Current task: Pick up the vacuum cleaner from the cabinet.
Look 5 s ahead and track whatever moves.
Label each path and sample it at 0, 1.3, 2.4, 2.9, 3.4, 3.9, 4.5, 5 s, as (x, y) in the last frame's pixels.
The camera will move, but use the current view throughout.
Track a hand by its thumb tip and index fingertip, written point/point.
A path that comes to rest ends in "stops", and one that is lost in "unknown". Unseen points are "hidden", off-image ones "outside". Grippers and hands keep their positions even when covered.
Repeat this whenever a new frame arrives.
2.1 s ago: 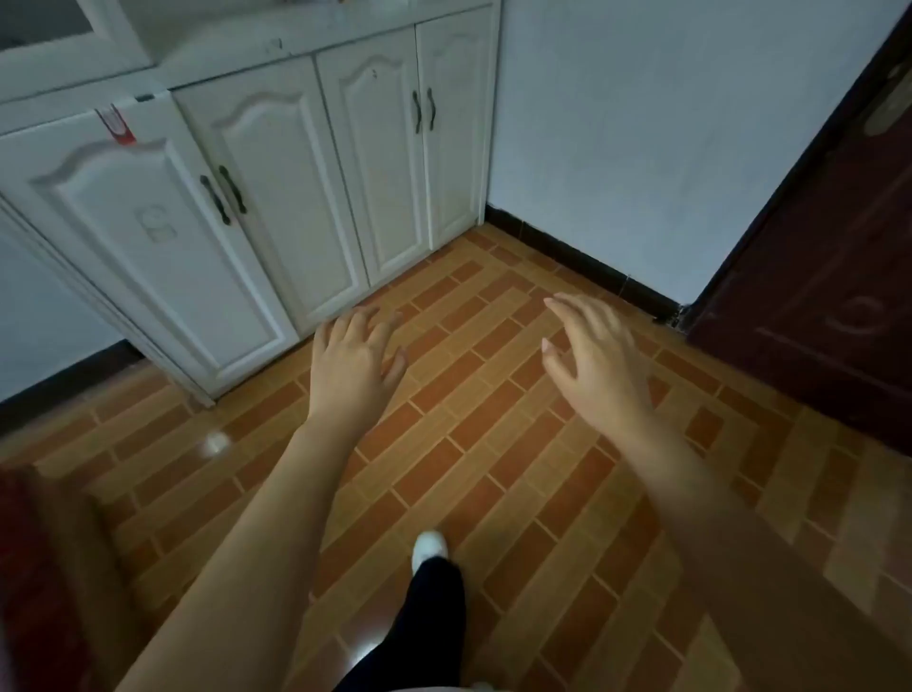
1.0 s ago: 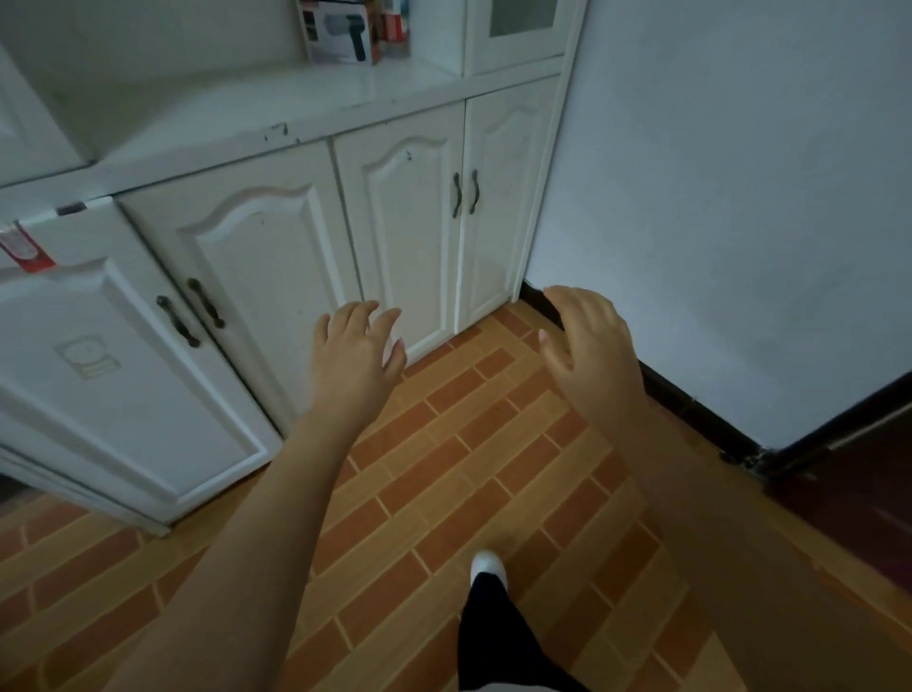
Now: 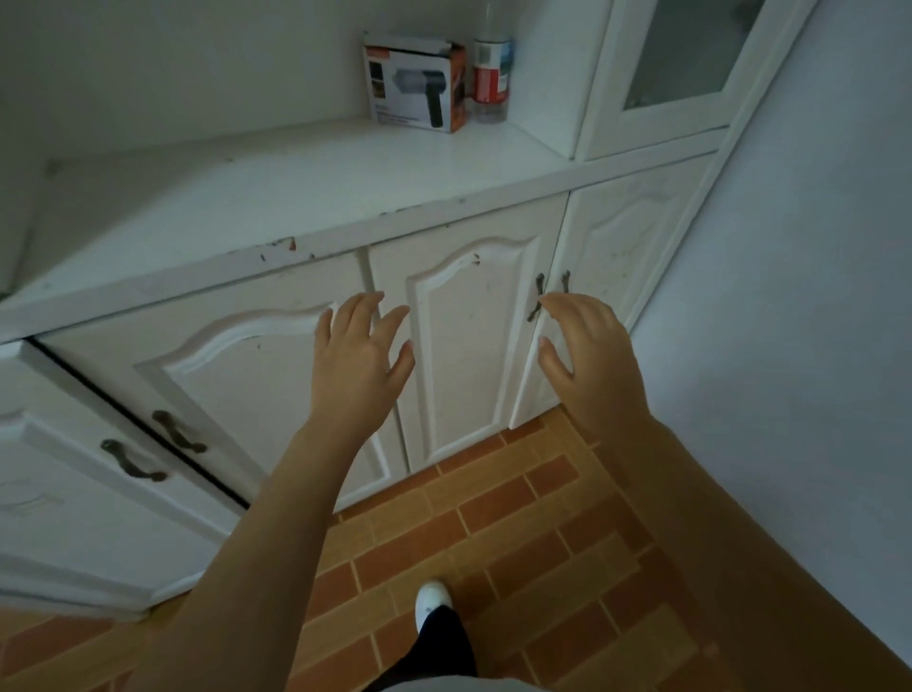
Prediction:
left hand: (404, 339)/(395, 314) (343, 136)/(326, 92) outside outside outside outside outside (414, 137)/(383, 91)
right hand: (545, 335)/(543, 304) (456, 117)/(445, 91) outside outside outside outside outside (722, 70)/(750, 36)

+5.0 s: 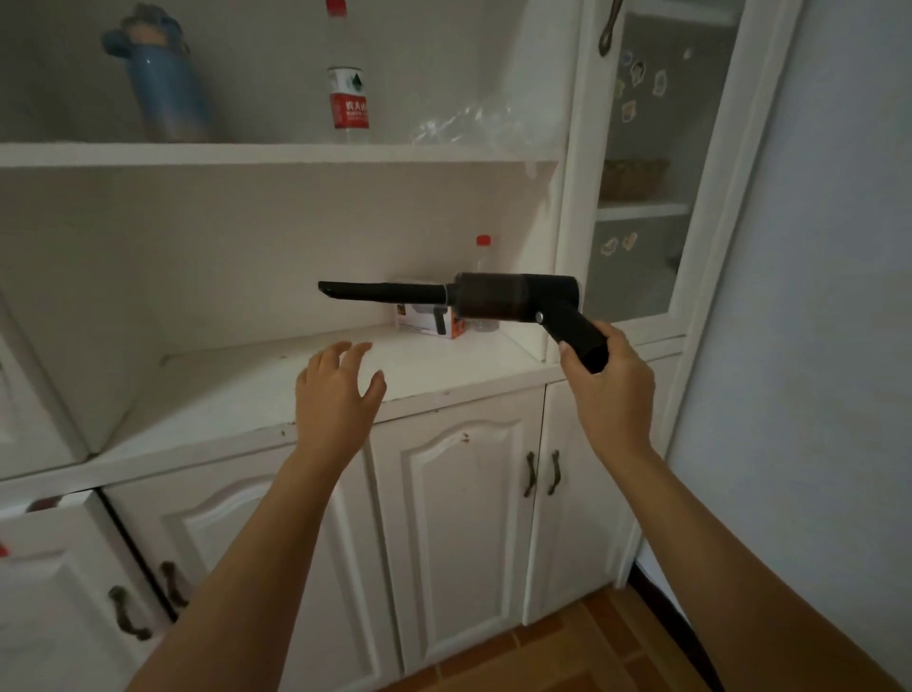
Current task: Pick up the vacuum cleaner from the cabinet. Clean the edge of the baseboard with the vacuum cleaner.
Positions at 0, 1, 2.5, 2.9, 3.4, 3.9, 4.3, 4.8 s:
black handheld vacuum cleaner: (509, 297) (563, 354) (898, 529) outside outside outside outside outside
left hand: (377, 371)/(362, 344) (426, 353)/(435, 349) (689, 470)/(686, 456) (794, 579)/(808, 558) (768, 573)/(781, 560) (749, 544)/(757, 535) (769, 576)/(779, 572) outside
right hand: (563, 344)/(585, 322) (608, 409)/(648, 383) outside/(899, 599) outside outside outside outside outside

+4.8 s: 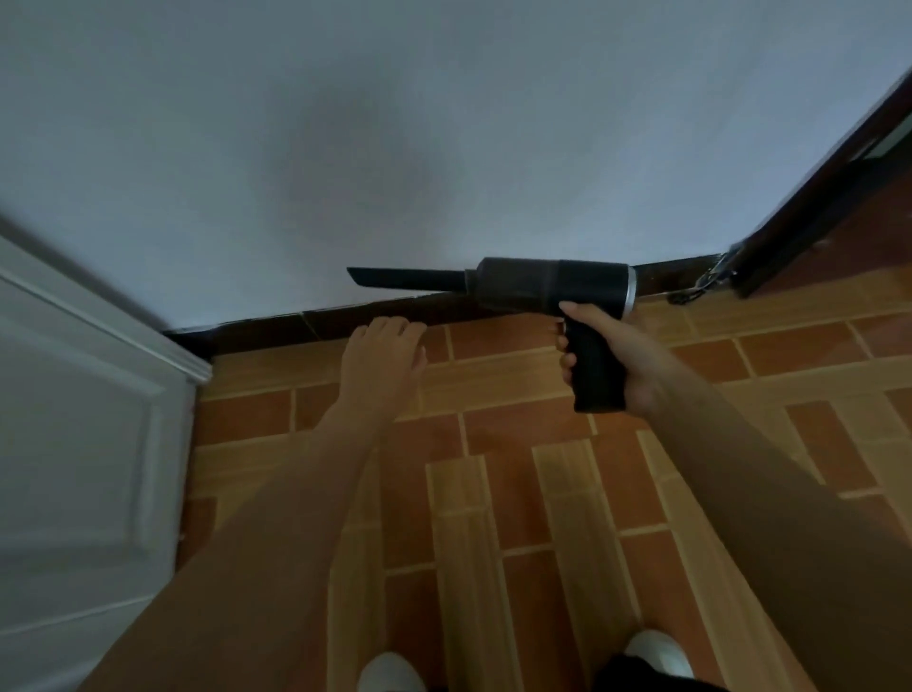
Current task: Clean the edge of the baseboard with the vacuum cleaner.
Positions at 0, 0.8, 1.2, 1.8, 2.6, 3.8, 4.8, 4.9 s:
black handheld vacuum cleaner: (542, 285) (499, 343) (496, 344) (496, 352) (502, 353) (603, 348) (658, 346) (659, 344)
left hand: (418, 351)/(418, 334) (435, 386)/(436, 366) (438, 400)/(439, 376) (433, 421)/(432, 397) (449, 417)/(448, 392) (519, 411)/(518, 387) (561, 406)/(546, 378) (563, 406)/(547, 377)
right hand: (552, 312)/(552, 335) (512, 355)/(505, 369) (511, 351)/(501, 368) (513, 353)/(511, 378) (519, 354)/(507, 378) (612, 356)/(603, 366) (660, 354)/(654, 364) (661, 351)/(655, 362)

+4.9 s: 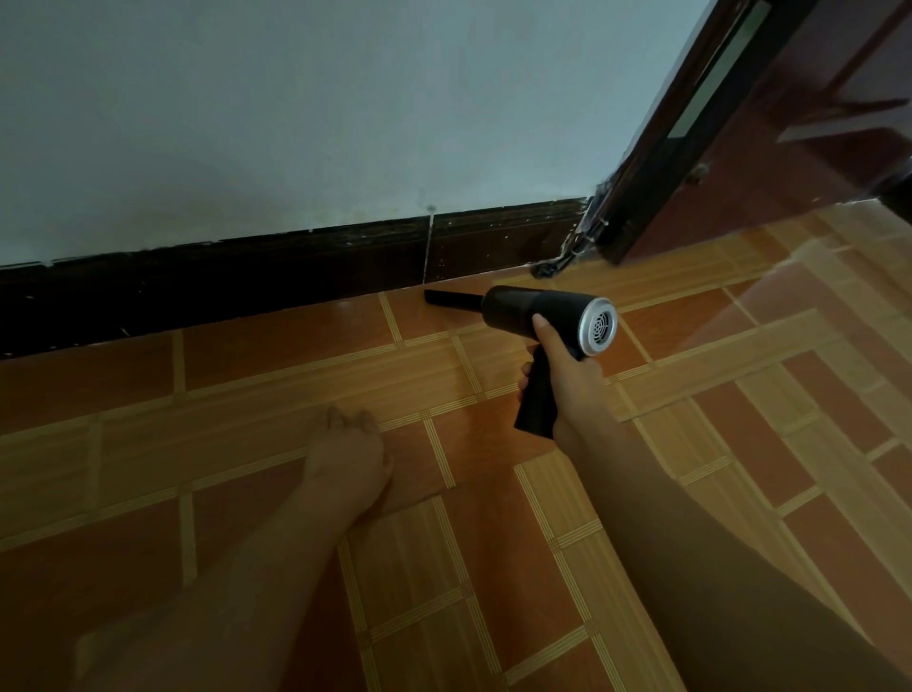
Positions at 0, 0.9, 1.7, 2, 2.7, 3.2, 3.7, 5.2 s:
black handheld vacuum cleaner: (527, 311) (580, 306) (539, 311) (508, 316) (442, 322) (383, 326) (321, 336) (480, 324)
left hand: (392, 446)/(363, 400) (405, 452)/(375, 394) (383, 452)/(366, 398) (373, 458)/(359, 405) (315, 461)/(305, 416) (282, 476)/(269, 432) (271, 488)/(260, 437) (340, 463)/(333, 417)
right hand: (531, 321)/(525, 343) (578, 309)/(572, 330) (539, 320)/(533, 339) (512, 324)/(505, 347) (444, 329)/(443, 348) (389, 335)/(388, 359) (326, 340)/(329, 365) (483, 329)/(476, 350)

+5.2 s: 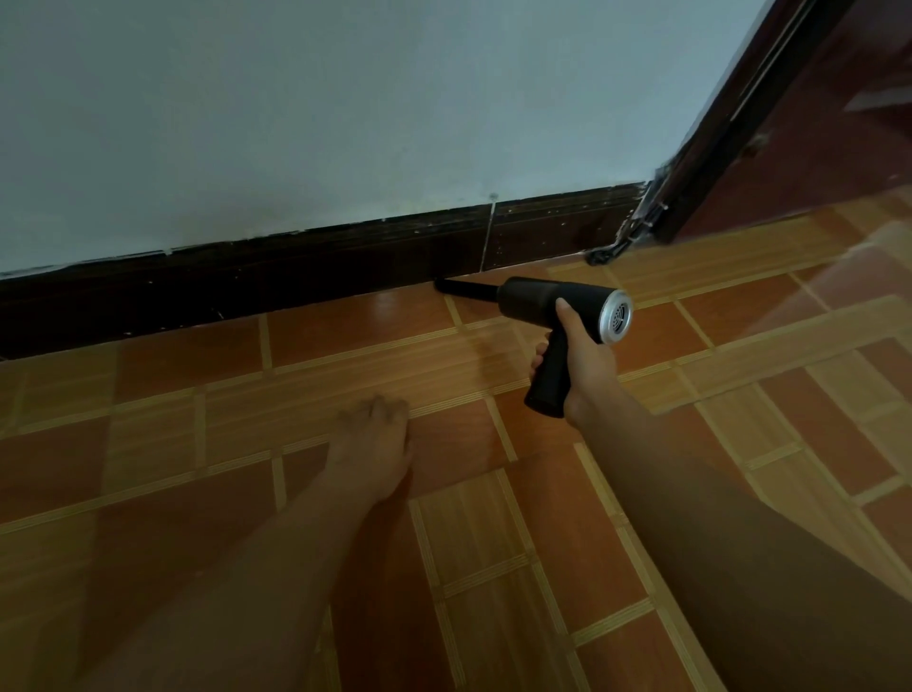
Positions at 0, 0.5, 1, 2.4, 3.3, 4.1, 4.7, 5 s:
black handheld vacuum cleaner: (546, 302) (616, 300) (644, 292) (514, 300) (402, 315) (327, 335) (261, 356) (242, 362)
left hand: (411, 435)/(403, 393) (442, 430)/(425, 391) (448, 434)/(424, 388) (353, 450)/(340, 404) (276, 485)/(264, 433) (236, 492)/(223, 441) (222, 500)/(199, 449) (221, 498)/(198, 448)
right hand: (550, 307)/(541, 329) (618, 301)/(609, 323) (644, 284)/(634, 314) (515, 300)/(511, 320) (403, 316)/(405, 336) (331, 338)/(332, 356) (263, 358)/(266, 380) (242, 363)/(245, 388)

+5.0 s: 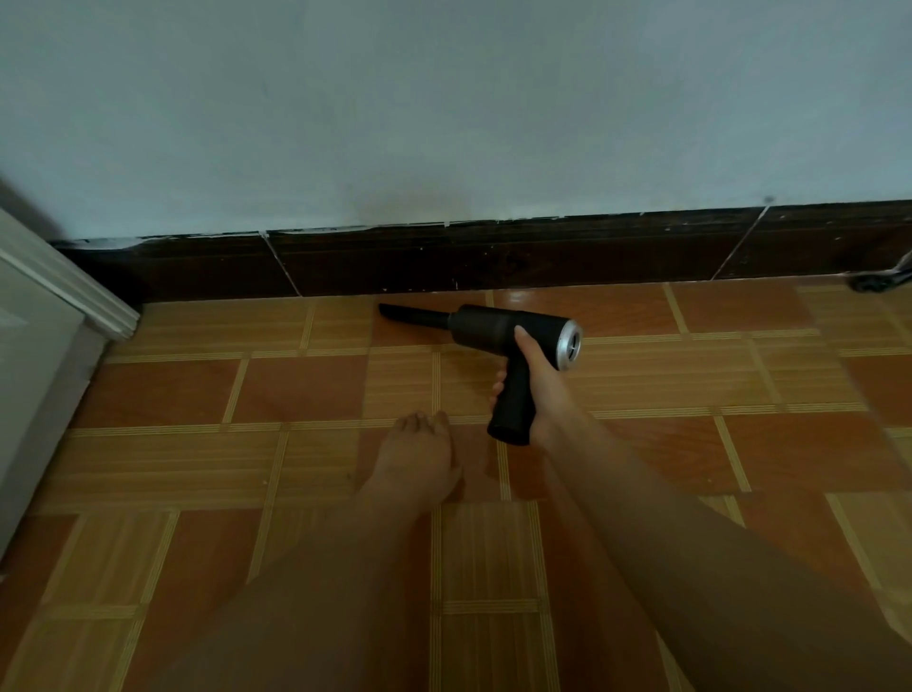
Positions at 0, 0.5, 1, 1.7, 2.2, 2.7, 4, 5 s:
black handheld vacuum cleaner: (499, 331) (559, 331) (596, 331) (512, 331) (446, 325) (403, 316) (371, 311) (368, 315)
left hand: (458, 448)/(439, 399) (461, 446)/(439, 403) (459, 444)/(437, 407) (401, 428)/(392, 393) (347, 452)/(345, 407) (341, 442)/(336, 399) (345, 452)/(351, 439) (307, 446)/(302, 407)
right hand: (505, 332)/(491, 355) (570, 333)/(553, 356) (608, 332)/(589, 359) (524, 331)/(509, 357) (456, 327)/(446, 353) (413, 316)/(407, 342) (385, 308)/(376, 335) (377, 314)/(372, 341)

